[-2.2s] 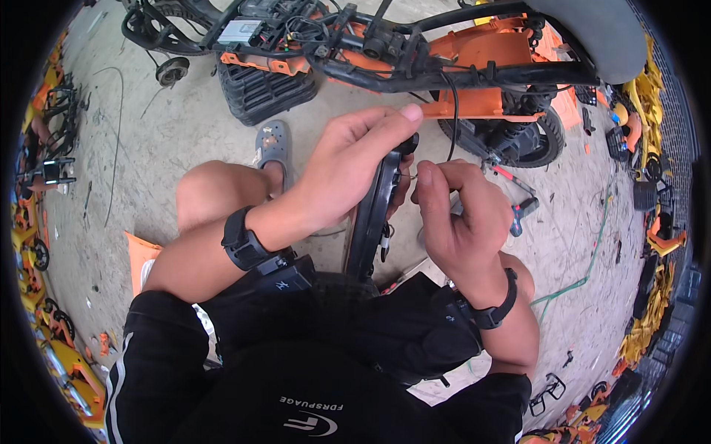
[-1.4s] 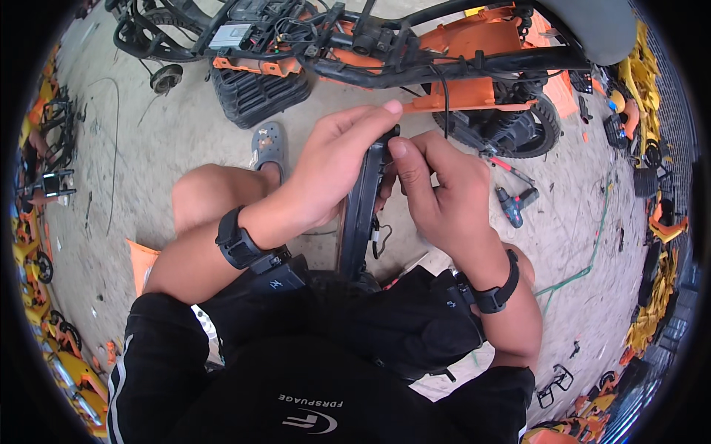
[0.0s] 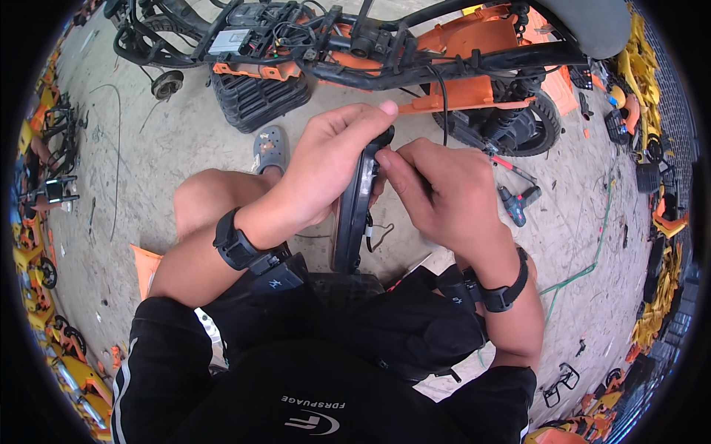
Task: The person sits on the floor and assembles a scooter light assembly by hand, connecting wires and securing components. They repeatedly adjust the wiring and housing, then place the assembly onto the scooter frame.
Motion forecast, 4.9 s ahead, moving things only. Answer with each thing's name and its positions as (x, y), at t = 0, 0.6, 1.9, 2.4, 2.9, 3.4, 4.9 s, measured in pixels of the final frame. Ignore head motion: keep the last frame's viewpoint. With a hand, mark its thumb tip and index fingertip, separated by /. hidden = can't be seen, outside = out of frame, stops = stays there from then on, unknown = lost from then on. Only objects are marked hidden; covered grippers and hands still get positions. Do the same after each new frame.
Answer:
black scooter tail light with red and amber lens: (357, 202) (356, 208) (348, 193) (349, 193) (353, 194) (353, 191) (349, 186)
left hand: (385, 102)/(385, 145) (401, 112)/(399, 152) (382, 98)/(380, 147) (379, 96)/(374, 145) (393, 117)/(380, 151) (389, 109)/(378, 146) (391, 111)/(379, 143)
right hand: (380, 162)/(397, 170) (382, 175)/(394, 189) (387, 178)/(379, 185) (386, 172)/(382, 168) (384, 163)/(377, 180) (384, 172)/(384, 172) (387, 171)/(386, 175)

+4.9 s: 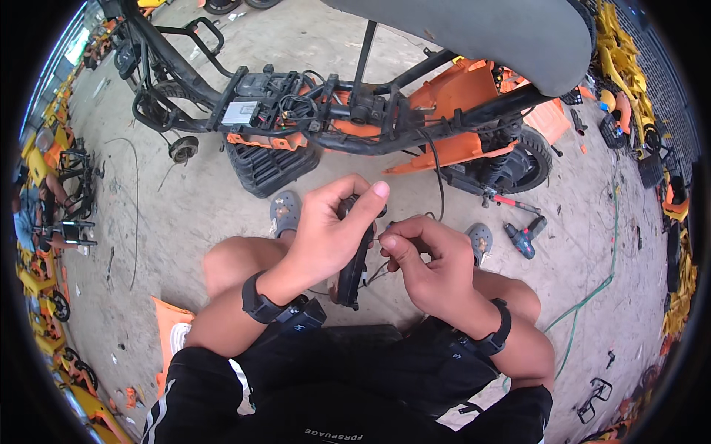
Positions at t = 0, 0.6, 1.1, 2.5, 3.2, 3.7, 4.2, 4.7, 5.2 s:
left hand: (383, 186)/(378, 212) (373, 178)/(367, 205) (372, 175)/(369, 209) (374, 185)/(372, 212) (375, 192)/(370, 216) (381, 203)/(376, 221) (383, 201)/(377, 222) (377, 193)/(374, 218) (369, 183)/(369, 212)
right hand: (385, 236)/(386, 238) (387, 241)/(385, 242) (383, 232)/(383, 229) (380, 238)/(380, 237) (379, 236)/(369, 241) (374, 238)/(372, 243) (378, 237)/(374, 248) (385, 243)/(379, 245) (384, 237)/(379, 232)

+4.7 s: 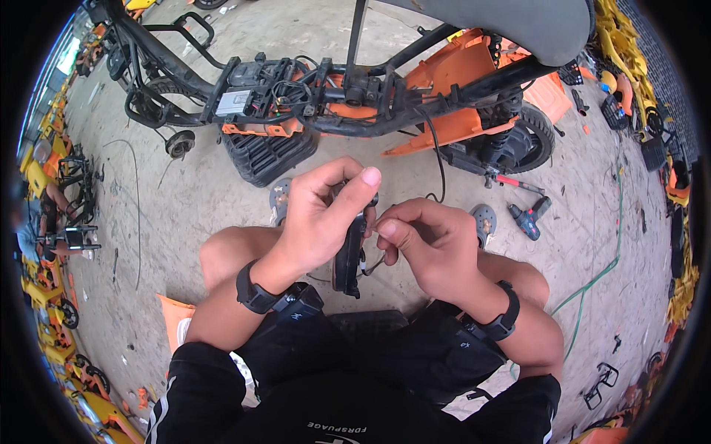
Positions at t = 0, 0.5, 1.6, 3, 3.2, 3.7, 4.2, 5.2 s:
black scooter tail light with red and amber lens: (351, 240) (346, 239) (348, 246) (367, 250) (369, 255) (354, 249) (355, 245) (364, 243)
left hand: (371, 172)/(370, 199) (363, 162)/(364, 193) (358, 154)/(363, 197) (383, 155)/(392, 182) (386, 158)/(395, 187) (367, 156)/(373, 193) (368, 154)/(370, 191) (386, 160)/(385, 175)
right hand: (382, 224)/(377, 227) (381, 218)/(376, 213) (372, 223)/(374, 217) (391, 202)/(393, 216) (391, 203)/(392, 219) (374, 202)/(371, 218) (375, 203)/(376, 229) (398, 190)/(399, 216)

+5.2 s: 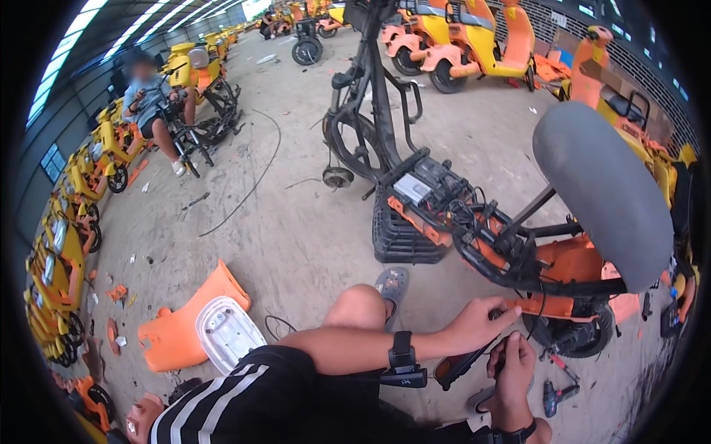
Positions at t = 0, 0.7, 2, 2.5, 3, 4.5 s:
black scooter tail light with red and amber lens: (467, 355) (470, 359) (494, 314) (496, 335) (496, 341) (511, 311)
left hand: (517, 310)/(506, 318) (526, 316)/(515, 327) (495, 264)/(482, 264) (526, 304)/(517, 308) (524, 324)/(515, 320) (518, 306)/(528, 297)
right hand: (511, 332)/(499, 349) (504, 345)/(505, 355) (524, 324)/(506, 332) (532, 329)/(516, 339) (540, 328)/(524, 337) (537, 328)/(532, 323)

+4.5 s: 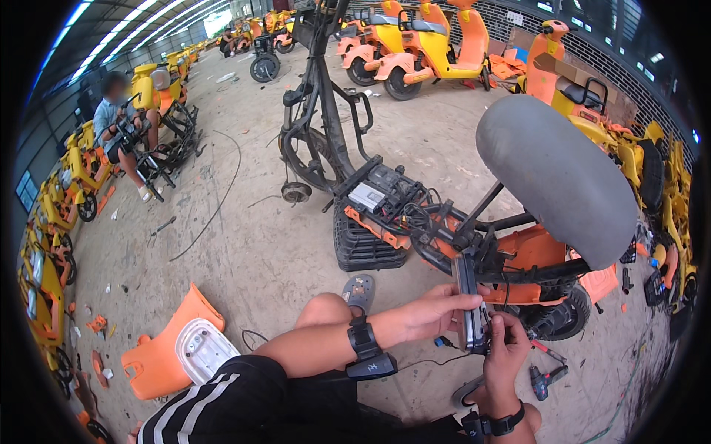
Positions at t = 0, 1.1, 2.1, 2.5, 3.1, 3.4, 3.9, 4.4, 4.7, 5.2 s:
black scooter tail light with red and amber lens: (470, 303) (456, 301) (480, 297) (484, 296) (472, 298) (472, 294) (481, 293) (478, 294) (478, 294) (455, 293)
left hand: (475, 297)/(486, 288) (470, 281)/(468, 293) (497, 319)/(484, 273) (494, 317)/(484, 277) (481, 320)/(478, 285) (475, 319)/(474, 281) (458, 314)/(479, 276) (452, 314)/(478, 277) (458, 314)/(480, 278) (458, 292)/(472, 268)
right hand: (500, 317)/(495, 313) (480, 330)/(473, 342) (517, 317)/(500, 328) (523, 313)/(507, 325) (508, 314)/(498, 324) (508, 311)/(499, 319) (520, 311)/(505, 321) (517, 310)/(504, 316) (517, 309)/(505, 314) (483, 320)/(483, 320)

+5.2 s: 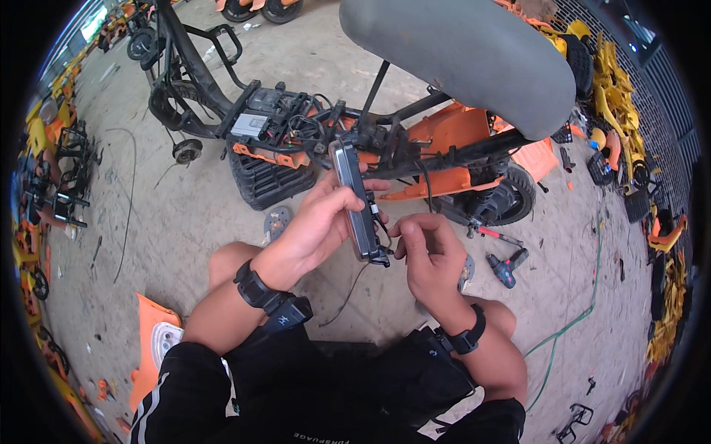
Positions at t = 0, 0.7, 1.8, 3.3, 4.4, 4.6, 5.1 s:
black scooter tail light with red and amber lens: (355, 202) (356, 209) (353, 213) (346, 215) (352, 221) stops
left hand: (357, 200)/(370, 167) (373, 178)/(379, 161) (370, 178)/(376, 170) (351, 171)/(366, 173) (371, 183)/(372, 187) (368, 182)/(376, 183) (370, 185)/(379, 178)
right hand: (401, 227)/(401, 227) (379, 282)/(384, 268) (365, 278)/(368, 268) (362, 278)/(367, 267) (369, 271)/(364, 268) (369, 270)/(367, 267) (366, 278)/(372, 269)

